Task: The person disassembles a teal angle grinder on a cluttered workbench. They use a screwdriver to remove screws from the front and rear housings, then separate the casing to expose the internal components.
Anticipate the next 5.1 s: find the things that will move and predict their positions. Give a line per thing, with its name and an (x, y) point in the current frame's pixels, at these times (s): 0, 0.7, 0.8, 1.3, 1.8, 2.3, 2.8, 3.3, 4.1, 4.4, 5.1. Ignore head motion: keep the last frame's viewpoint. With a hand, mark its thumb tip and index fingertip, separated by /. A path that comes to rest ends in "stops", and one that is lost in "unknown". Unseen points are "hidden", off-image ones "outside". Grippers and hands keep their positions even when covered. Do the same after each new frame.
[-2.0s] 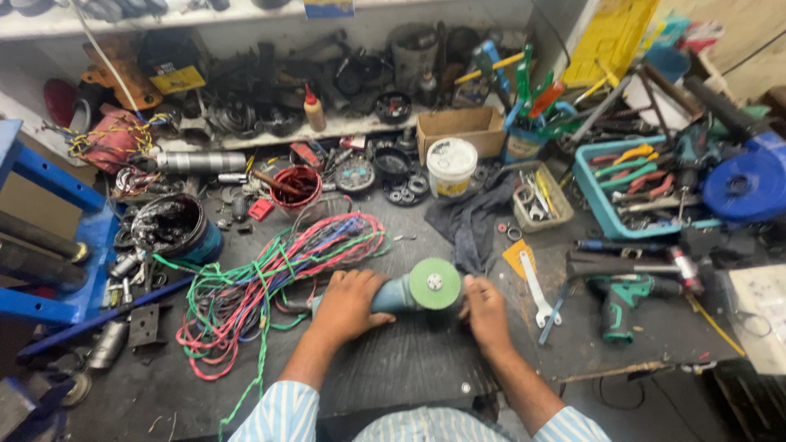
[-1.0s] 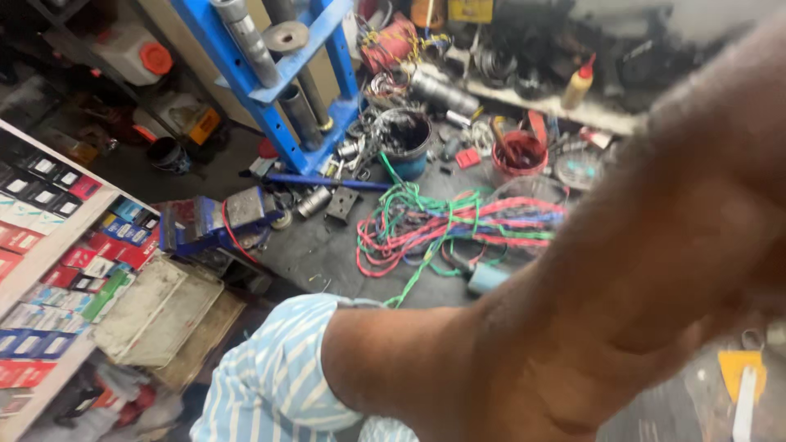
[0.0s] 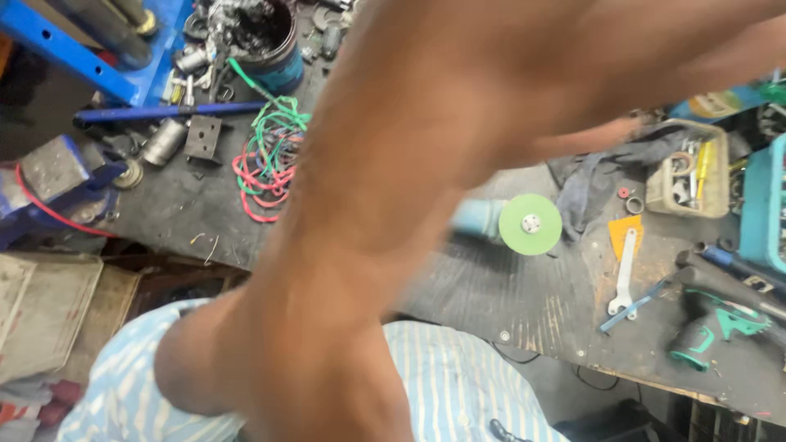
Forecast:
teal angle grinder: (479, 220) (428, 212) (424, 209) (430, 213) (426, 213) (425, 211) (450, 218) (448, 214) (449, 218) stops
green cutting disc: (531, 225) (522, 228) (522, 225) (519, 225) (520, 225) (520, 214) (523, 158) stops
silver lock nut with holes: (531, 223) (531, 223) (531, 223) (527, 223) (527, 223) (521, 211) (536, 144) stops
silver flange washer: hidden hidden hidden hidden hidden hidden (528, 225) (534, 171) (532, 162) stops
right hand: (725, 320)/outside (557, 250)/(530, 226) (553, 249)/(527, 226) (539, 247)/(526, 231) (524, 245)/(505, 231) (511, 243)/(509, 230) (503, 237)/(518, 217) (511, 183)/(526, 167) (497, 248)/(515, 220) (491, 251)/(511, 222) (511, 239)/(529, 210)

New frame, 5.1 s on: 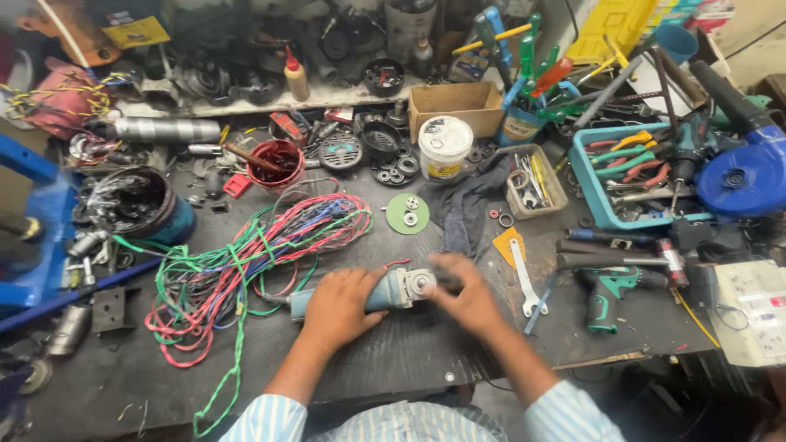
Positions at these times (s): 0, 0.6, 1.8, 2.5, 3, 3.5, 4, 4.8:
teal angle grinder: (371, 293) (371, 293) (356, 295) (355, 295) (374, 291) stops
orange screwdriver handle: (551, 77) (549, 73) (444, 225) (447, 240) (433, 264) (449, 258) (437, 262) (452, 266)
steel screwdriver shaft: hidden hidden (426, 262) (429, 272) (425, 279) (420, 289) stops
left hand: (382, 315)/(381, 269) (383, 313)/(383, 267) (419, 282)/(425, 272) (419, 291)/(420, 283) (397, 319)/(392, 262) stops
right hand: (431, 284)/(434, 254) (555, 59)/(565, 40) (467, 210)/(442, 197) (473, 230)/(448, 216) (434, 273)/(423, 255) (465, 256)/(439, 258) (447, 261)/(430, 255) (467, 256)/(455, 279)

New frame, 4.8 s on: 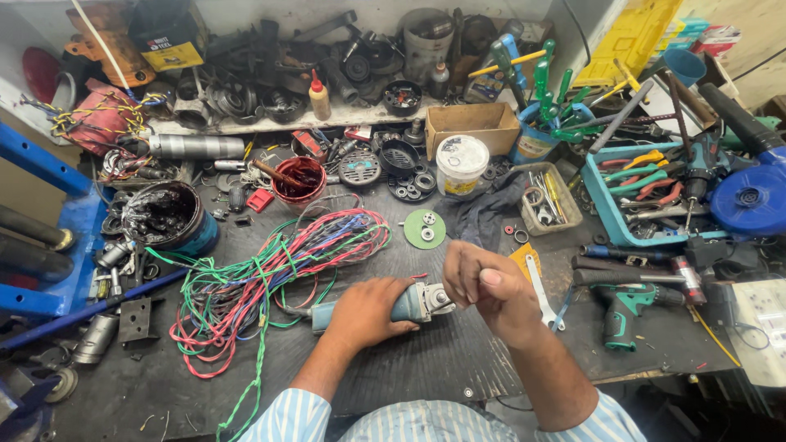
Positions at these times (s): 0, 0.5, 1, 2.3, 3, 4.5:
orange screwdriver handle: (476, 280) (466, 280) (472, 275) (455, 266) (454, 251) (588, 253)
steel screwdriver shaft: (442, 307) (441, 305) (438, 303) hidden hidden (494, 287)
left hand: (415, 331)/(410, 281) (414, 331)/(409, 281) (433, 318)/(438, 294) (436, 310)/(426, 290) (428, 320)/(425, 298) (411, 250)/(417, 242)
right hand: (492, 271)/(477, 293) (470, 263)/(460, 277) (500, 250)/(458, 279) (432, 298)/(432, 280) (437, 297)/(436, 283) (536, 266)/(550, 245)

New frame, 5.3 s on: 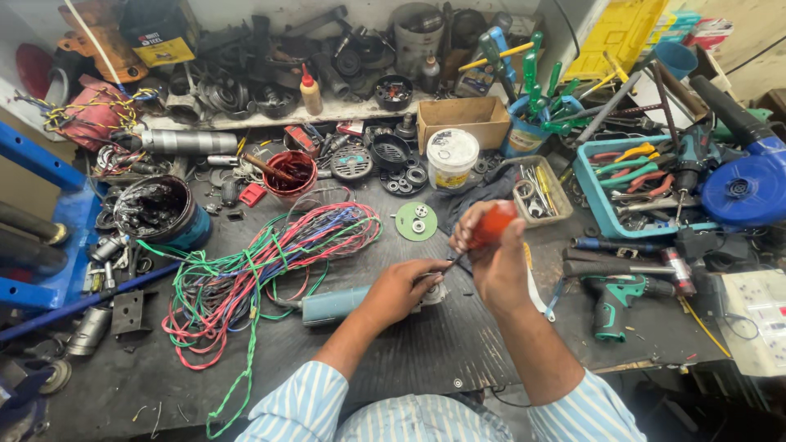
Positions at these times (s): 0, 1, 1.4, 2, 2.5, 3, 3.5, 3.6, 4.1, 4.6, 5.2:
orange screwdriver handle: (491, 226) (475, 221) (463, 233) (500, 218) (456, 235) (439, 226) (439, 227) (431, 226) (432, 231) (435, 243) (457, 225)
steel screwdriver shaft: (452, 264) (448, 261) (444, 264) (457, 259) (429, 267) (423, 263) (424, 262) (422, 261) (419, 266) (419, 267) (427, 266)
left hand: (440, 280)/(446, 265) (404, 285)/(396, 282) (404, 285)/(396, 281) (403, 284)/(396, 280) (413, 284)/(421, 266) (417, 281)/(416, 271) (416, 280)/(415, 272) (416, 280)/(415, 272) (405, 284)/(409, 256) stops
right hand: (528, 225)/(476, 228) (494, 194)/(474, 194) (481, 212)/(466, 212) (517, 198)/(499, 227) (477, 218)/(450, 244) (453, 204)/(433, 232) (453, 204)/(429, 223) (448, 205)/(427, 215) (448, 213)/(429, 214) (437, 224)/(429, 240) (456, 196)/(449, 221)

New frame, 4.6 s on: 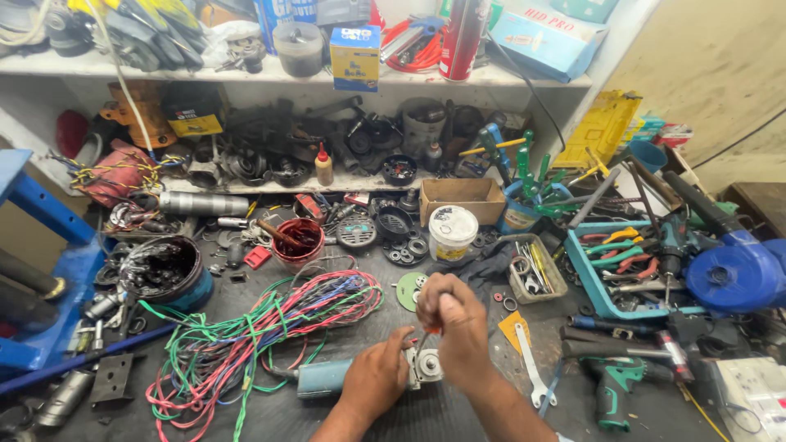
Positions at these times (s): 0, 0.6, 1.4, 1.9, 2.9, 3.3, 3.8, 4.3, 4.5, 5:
orange screwdriver handle: (438, 317) (461, 301) (441, 295) (428, 292) (459, 298) (464, 289) (526, 272) (528, 312) (515, 298) (483, 302)
steel screwdriver shaft: (422, 341) (430, 340) (422, 335) (416, 332) (425, 338) (425, 337) (479, 310) (482, 351) (459, 338) (451, 333)
left hand: (403, 357)/(408, 329) (402, 354)/(408, 332) (432, 335)/(418, 321) (414, 345)/(420, 333) (413, 354)/(415, 334) (417, 358)/(412, 345) (411, 333)/(408, 326) (414, 308)/(416, 296) (440, 341)/(446, 330) (437, 348)/(440, 338)
right hand: (441, 298)/(433, 313) (460, 272)/(452, 296) (415, 328)/(421, 314) (422, 327)/(417, 315) (429, 327)/(422, 306) (431, 327)/(437, 316) (482, 318)/(490, 294) (558, 312)/(513, 307) (542, 300)/(498, 294) (507, 305)/(464, 296)

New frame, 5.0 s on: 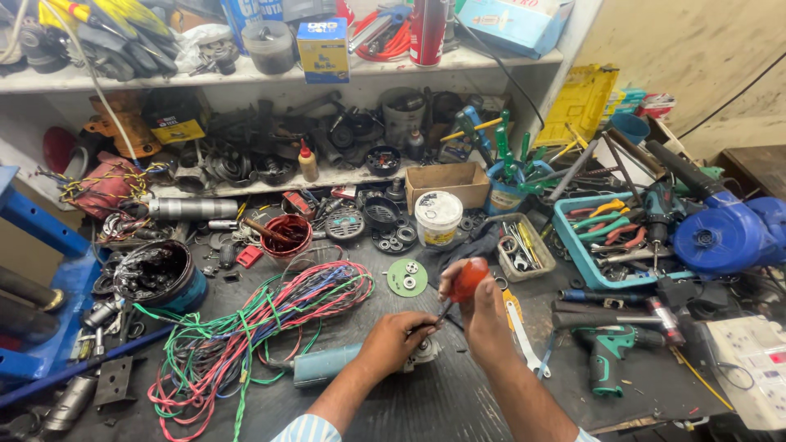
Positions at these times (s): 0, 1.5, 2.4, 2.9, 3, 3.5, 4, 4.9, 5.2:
orange screwdriver handle: (468, 280) (531, 285) (582, 278) (452, 324) (453, 322) (456, 323) (456, 330) (433, 277) (441, 275)
steel screwdriver shaft: (442, 314) (440, 314) (401, 356) (383, 376) (386, 374) (405, 370) (369, 373) (432, 309) (435, 310)
left hand: (432, 332)/(435, 322) (426, 337)/(423, 306) (386, 336)/(395, 335) (396, 367)/(401, 362) (398, 367)/(404, 361) (411, 373)/(412, 364) (397, 356)/(407, 352) (432, 329)/(438, 317) (434, 328)/(438, 320)
right hand: (490, 281)/(451, 276) (561, 269)/(514, 281) (613, 249)/(593, 251) (465, 306)/(464, 308) (464, 307)/(464, 307) (465, 308)/(457, 311) (463, 323)/(470, 310) (427, 255)/(434, 246) (450, 251)/(434, 250)

